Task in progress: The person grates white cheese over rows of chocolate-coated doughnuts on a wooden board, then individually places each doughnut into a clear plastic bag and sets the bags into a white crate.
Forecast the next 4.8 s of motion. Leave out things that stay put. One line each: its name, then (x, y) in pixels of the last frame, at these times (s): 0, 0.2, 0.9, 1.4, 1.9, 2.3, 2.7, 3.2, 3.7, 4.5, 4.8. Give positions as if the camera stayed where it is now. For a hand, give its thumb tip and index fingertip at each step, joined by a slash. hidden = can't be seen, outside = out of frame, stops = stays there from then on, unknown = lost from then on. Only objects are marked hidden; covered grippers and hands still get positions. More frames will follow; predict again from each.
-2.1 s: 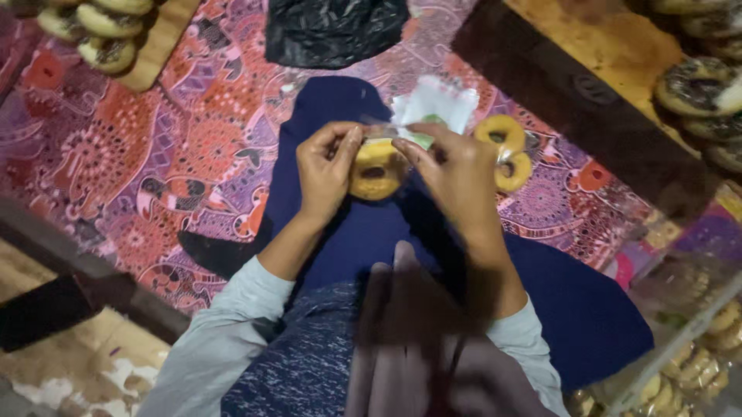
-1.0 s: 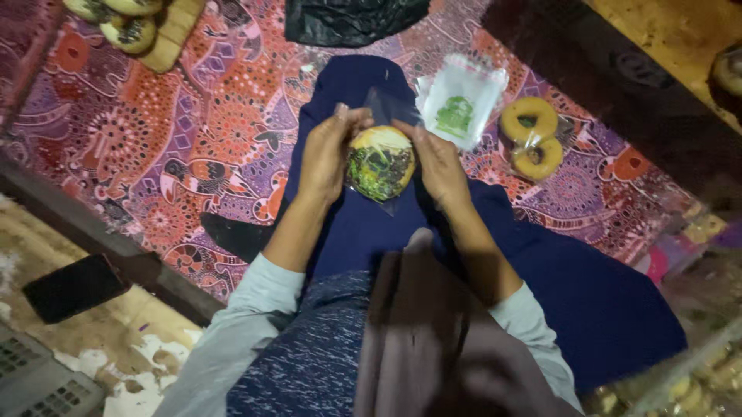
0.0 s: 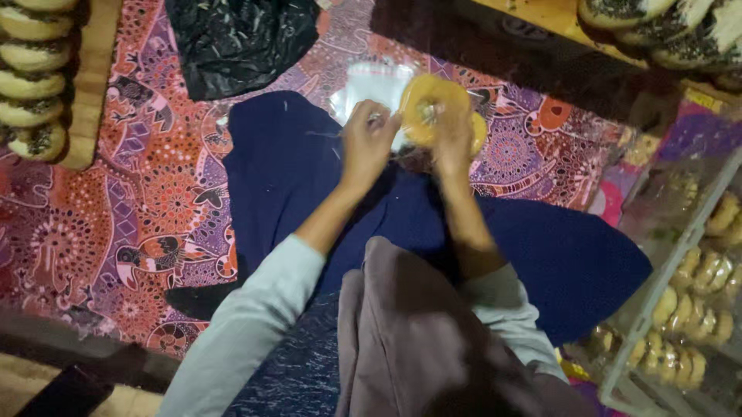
bagged doughnut: (432, 109) (448, 91) (698, 165) outside outside hidden hidden hidden hidden hidden hidden
bagged doughnut: (473, 131) (447, 115) (665, 187) outside outside hidden hidden hidden hidden hidden hidden
bagged doughnut: (440, 129) (440, 129) (496, 111) (476, 112) outside hidden hidden hidden hidden hidden hidden
clear plastic bag with green logo: hidden hidden hidden hidden hidden hidden (372, 100) (378, 80) outside outside outside
left hand: (394, 121)/(383, 123) (407, 92)/(410, 109) (480, 111)/(465, 96) (460, 111)/(449, 103) (690, 213)/(703, 193) (371, 93)/(362, 83) (363, 86)/(364, 83) (383, 79)/(389, 66) (428, 10)/outside outside outside
right hand: (437, 110)/(441, 102) (450, 93)/(464, 78) (676, 172)/(708, 148) outside (734, 245)/outside (690, 198)/(728, 196) (539, 139)/(544, 120) (397, 53)/(423, 37) (442, 9)/outside outside outside

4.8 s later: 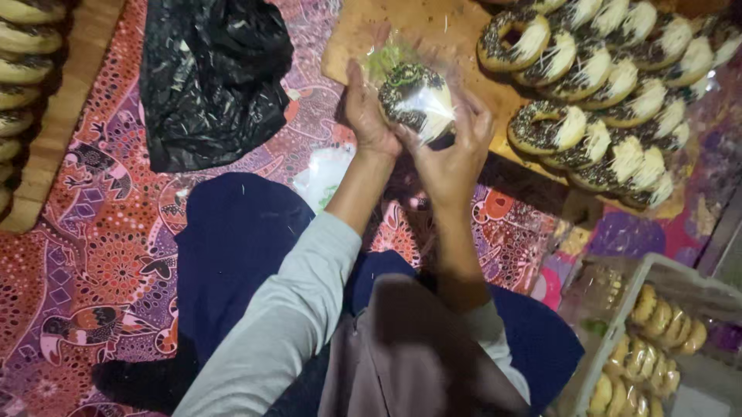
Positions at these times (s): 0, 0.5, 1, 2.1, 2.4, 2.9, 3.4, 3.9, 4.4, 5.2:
chocolate and cheese doughnut: (416, 102) (396, 116) (288, 197) (234, 257) (241, 262) (272, 227) (257, 229) (410, 194) (427, 220) (427, 220)
clear plastic bag with green logo: (406, 83) (394, 101) (288, 197) (232, 251) (239, 257) (272, 227) (258, 231) (410, 194) (427, 220) (427, 220)
clear plastic bag with green logo: (325, 177) (325, 177) (325, 177) (325, 177) (325, 177) (325, 177) (325, 177) (325, 177) (365, 182) (433, 134)
left hand: (358, 66)/(398, 45) (406, 165)/(399, 142) (292, 215)/(267, 192) (217, 220)/(238, 214) (232, 222)/(239, 214) (239, 243)/(227, 225) (227, 252)/(234, 260) (371, 190)/(363, 182) (382, 183)/(376, 164) (425, 103)/(420, 87)
right hand: (403, 140)/(455, 87) (407, 138)/(432, 99) (314, 211)/(308, 184) (245, 246)/(236, 242) (236, 238)/(207, 224) (295, 256)/(297, 218) (299, 221)/(307, 229) (420, 192)/(421, 189) (387, 171)/(390, 163) (462, 130)/(462, 115)

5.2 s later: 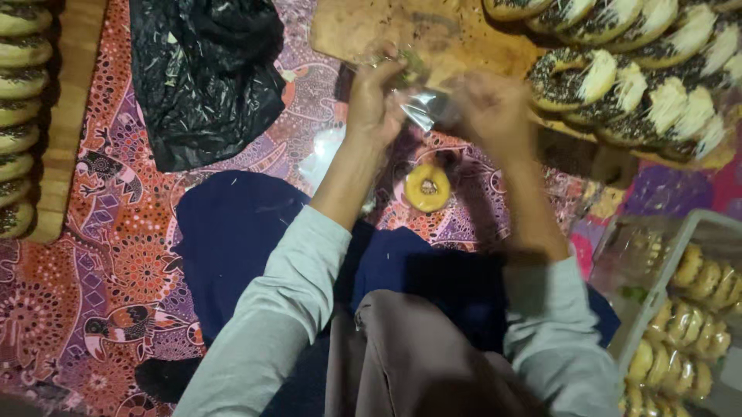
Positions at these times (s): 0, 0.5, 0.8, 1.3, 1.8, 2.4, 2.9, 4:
chocolate and cheese doughnut: (519, 6) (496, 35) (400, 82) (399, 80) (292, 221) (277, 263) (297, 272) (444, 188)
clear plastic bag with green logo: (412, 90) (367, 51) (388, 56) (394, 77) (293, 220) (276, 258) (297, 267) (440, 190)
left hand: (404, 55)/(397, 37) (321, 28)/(357, 16) (333, 49)/(363, 17) (420, 159)/(409, 138) (250, 239)/(257, 230) (236, 257)/(239, 246) (222, 247)/(261, 233) (351, 171)/(357, 152)
right hand: (449, 82)/(449, 65) (468, 71)/(543, 1) (388, 118)/(439, 61) (399, 114)/(434, 62) (299, 244)/(311, 220) (252, 230)/(247, 220) (302, 254)/(289, 244) (445, 180)/(471, 162)

